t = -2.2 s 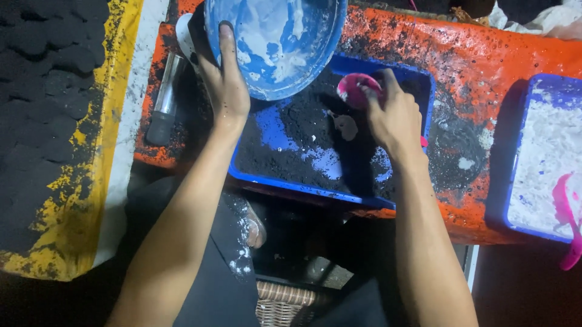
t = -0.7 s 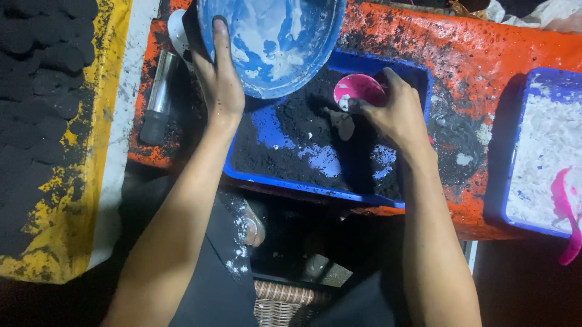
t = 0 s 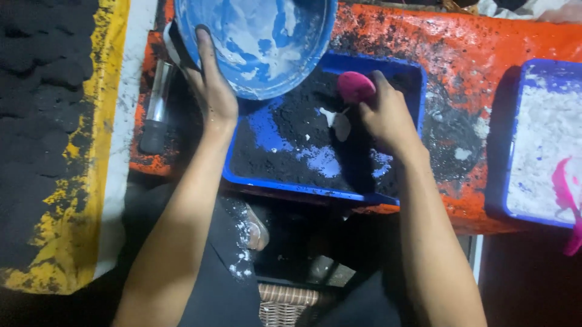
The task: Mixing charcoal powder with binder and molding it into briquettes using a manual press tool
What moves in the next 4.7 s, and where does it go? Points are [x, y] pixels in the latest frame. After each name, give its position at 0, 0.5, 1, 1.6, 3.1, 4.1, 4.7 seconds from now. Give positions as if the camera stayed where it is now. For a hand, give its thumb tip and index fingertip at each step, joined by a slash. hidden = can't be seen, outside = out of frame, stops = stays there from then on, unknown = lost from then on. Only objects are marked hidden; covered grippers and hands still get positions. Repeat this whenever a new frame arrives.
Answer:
round blue plastic bowl: [256, 30] [244, 30] [249, 34] [291, 52] [308, 68] [289, 41] [276, 41]
pink plastic ladle: [359, 88] [361, 87] [356, 88] [359, 60] [303, 102] [358, 77] [356, 88]
left hand: [201, 44]/[179, 29] [195, 49]/[187, 24] [198, 47]/[189, 27] [234, 47]/[223, 38] [261, 73]/[250, 48] [233, 49]/[194, 26] [218, 49]/[179, 25]
right hand: [365, 106]/[364, 84] [364, 101]/[366, 76] [356, 103]/[356, 82] [362, 64]/[366, 56] [326, 112]/[317, 106] [351, 94]/[354, 71] [357, 98]/[361, 92]

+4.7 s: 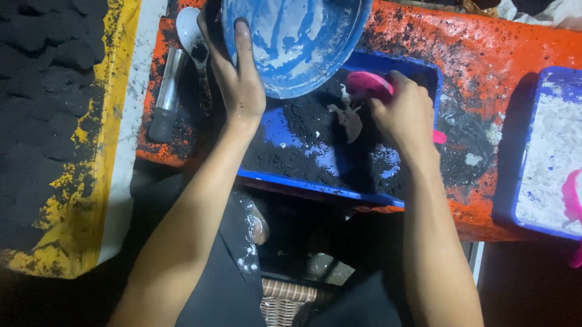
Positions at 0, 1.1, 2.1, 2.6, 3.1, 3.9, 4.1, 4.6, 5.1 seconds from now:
round blue plastic bowl: [296, 32] [354, 63] [361, 61] [361, 54] [375, 58] [367, 52] [364, 51] [373, 53] [375, 55]
pink plastic ladle: [373, 85] [352, 59] [343, 93] [327, 94] [396, 55] [350, 71] [338, 81] [368, 79] [334, 94]
left hand: [237, 37]/[197, 9] [301, 50]/[278, 27] [301, 54]/[296, 21] [300, 69]/[261, 43] [315, 56]/[300, 22] [301, 56]/[299, 37] [295, 55]/[283, 28] [309, 55]/[297, 18] [312, 63]/[296, 29]
right hand: [374, 96]/[378, 90] [360, 75]/[360, 61] [363, 99]/[360, 101] [325, 113]/[331, 122] [412, 77]/[411, 52] [368, 92]/[364, 75] [366, 97]/[358, 83] [388, 106]/[371, 83] [345, 111]/[351, 116]

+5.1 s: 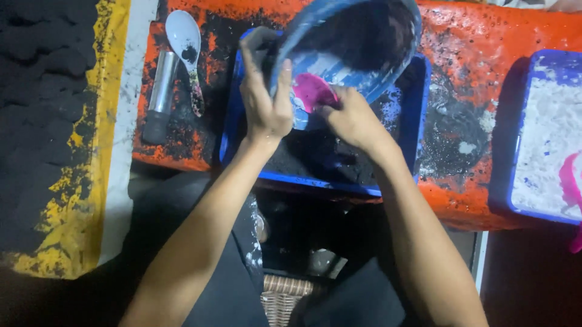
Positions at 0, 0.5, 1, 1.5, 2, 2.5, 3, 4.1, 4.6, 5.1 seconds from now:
round blue plastic bowl: [346, 53] [343, 56] [356, 44] [259, 25] [260, 30] [279, 26] [272, 26] [333, 66] [338, 63] [275, 34]
pink plastic ladle: [316, 93] [322, 95] [328, 81] [362, 81] [361, 80] [365, 75] [354, 93] [334, 88] [318, 97] [364, 83]
left hand: [285, 63]/[268, 32] [287, 65]/[260, 37] [291, 64]/[277, 36] [208, 38]/[156, 19] [210, 35]/[156, 16] [222, 38]/[174, 14] [214, 38]/[171, 12] [290, 52]/[287, 33] [288, 54]/[261, 21] [224, 26]/[177, 4]
right hand: [327, 109]/[332, 113] [332, 111]/[335, 107] [320, 103]/[318, 101] [348, 97]/[354, 74] [356, 83]/[363, 86] [348, 74]/[354, 69] [354, 107]/[362, 80] [352, 74]/[362, 82] [331, 110]/[337, 114] [353, 97]/[356, 78]

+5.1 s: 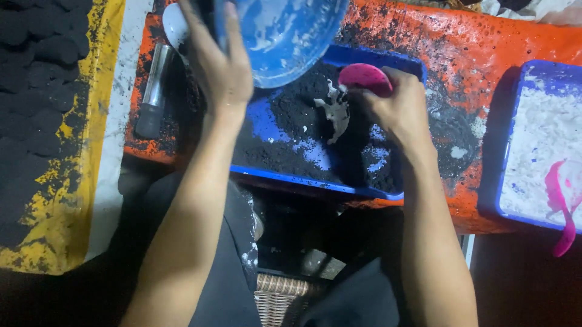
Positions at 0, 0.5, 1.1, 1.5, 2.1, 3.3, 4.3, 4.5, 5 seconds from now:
round blue plastic bowl: [280, 25] [248, 19] [278, 23] [322, 50] [326, 53] [271, 22] [332, 81] [333, 86] [462, 63]
pink plastic ladle: [367, 80] [357, 81] [376, 49] [331, 60] [312, 88] [369, 83] [346, 116] [350, 117] [449, 101]
left hand: [229, 14]/outside [189, 14]/outside [219, 10]/outside [269, 34]/[258, 2] [274, 48]/[256, 15] [212, 17]/[176, 5] [278, 90]/[270, 82] [291, 88]/[267, 86] [300, 99]/[287, 83]
right hand: [356, 93]/[360, 74] [357, 100]/[357, 86] [380, 72]/[392, 53] [355, 74]/[345, 58] [329, 98]/[326, 97] [346, 100]/[387, 66] [360, 125]/[382, 73] [397, 129]/[414, 127] [468, 122]/[470, 116]

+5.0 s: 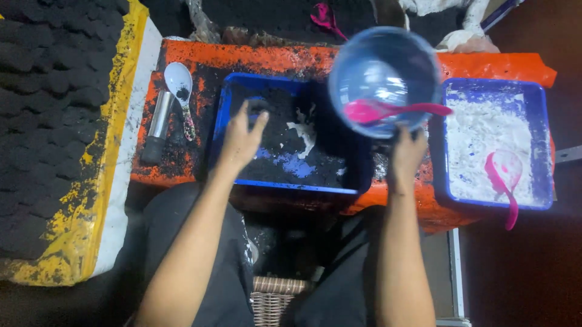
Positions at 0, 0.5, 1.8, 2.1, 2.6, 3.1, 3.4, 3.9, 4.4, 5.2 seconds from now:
round blue plastic bowl: [385, 83] [412, 100] stops
pink plastic ladle: [384, 111] [411, 121] stops
black charcoal powder mixture: [296, 136] [296, 136] [291, 130] [289, 133] [299, 142] [295, 140] [288, 139] [290, 143] [291, 139] [284, 135]
left hand: [269, 113]/[260, 105] [261, 160]/[239, 133] [308, 111]/[286, 102] [294, 106]/[277, 99] [297, 166]/[298, 127] [285, 158]/[287, 129] [275, 162]/[263, 130] [280, 163]/[274, 131] [286, 161]/[278, 131] [280, 128]/[275, 108]
right hand: [399, 124]/[401, 120] [381, 152]/[390, 156] [291, 124]/[292, 128] [284, 135]/[288, 116] [310, 181]/[314, 135] [304, 154]/[314, 127] [306, 157]/[313, 132] [309, 160]/[313, 136] [305, 158]/[313, 134] [281, 144]/[281, 120]

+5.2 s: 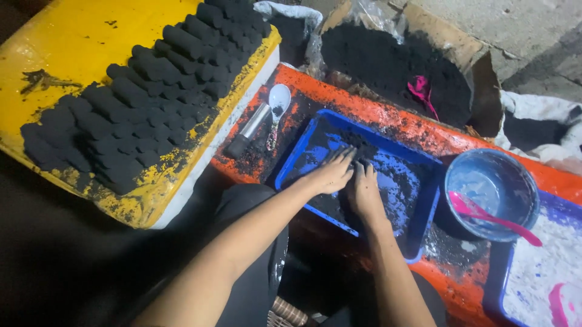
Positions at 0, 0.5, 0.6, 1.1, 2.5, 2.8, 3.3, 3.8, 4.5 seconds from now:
black charcoal powder mixture: [353, 177] [353, 176] [352, 175] [355, 183] [359, 175] [359, 180] [361, 182] [365, 177] [368, 182]
left hand: [354, 170]/[356, 151] [351, 165]/[347, 161] [349, 168]/[343, 167] [354, 167]/[349, 145] [363, 161]/[361, 147] [352, 158]/[346, 156] [360, 172]/[354, 146] [370, 163]/[364, 154] [356, 164]/[346, 150]
right hand: [347, 184]/[355, 163] [355, 175]/[359, 174] [363, 176]/[366, 180] [364, 203]/[390, 171] [356, 174]/[360, 163] [382, 177]/[383, 180] [355, 215]/[383, 168] [361, 181]/[369, 163] [373, 218]/[391, 183]

